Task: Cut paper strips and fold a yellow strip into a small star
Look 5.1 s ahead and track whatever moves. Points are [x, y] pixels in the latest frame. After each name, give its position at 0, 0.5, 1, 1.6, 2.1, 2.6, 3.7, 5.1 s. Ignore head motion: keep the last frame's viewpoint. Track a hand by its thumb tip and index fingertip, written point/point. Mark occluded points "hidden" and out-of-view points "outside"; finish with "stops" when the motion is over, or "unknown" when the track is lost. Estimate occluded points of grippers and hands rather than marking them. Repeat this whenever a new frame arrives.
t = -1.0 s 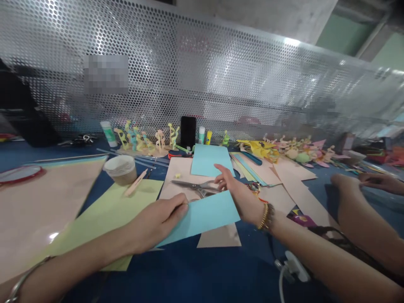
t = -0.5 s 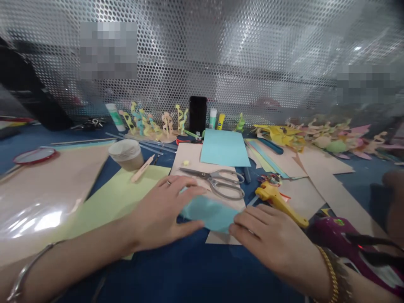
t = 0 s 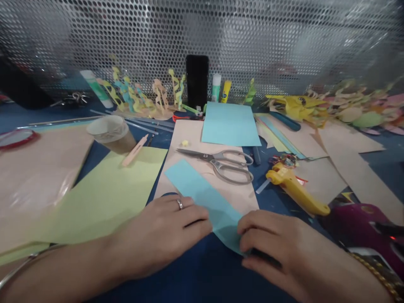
light blue paper strip: [207, 203] [213, 195] [208, 196] [205, 198] [203, 197] [229, 201] [237, 193] [237, 193]
left hand: [200, 228]/[212, 227] [211, 247]/[218, 241] [219, 253]/[215, 252] [216, 251]/[217, 253] [204, 285]/[219, 278] [218, 267]/[218, 237] [218, 239]/[219, 242] [222, 247]/[222, 252]
right hand: [244, 256]/[244, 259] [239, 250]/[238, 257] [236, 255]/[228, 262] [239, 251]/[234, 254] [253, 257]/[237, 259] [239, 254]/[237, 261] [236, 246]/[230, 250] [236, 252]/[234, 259]

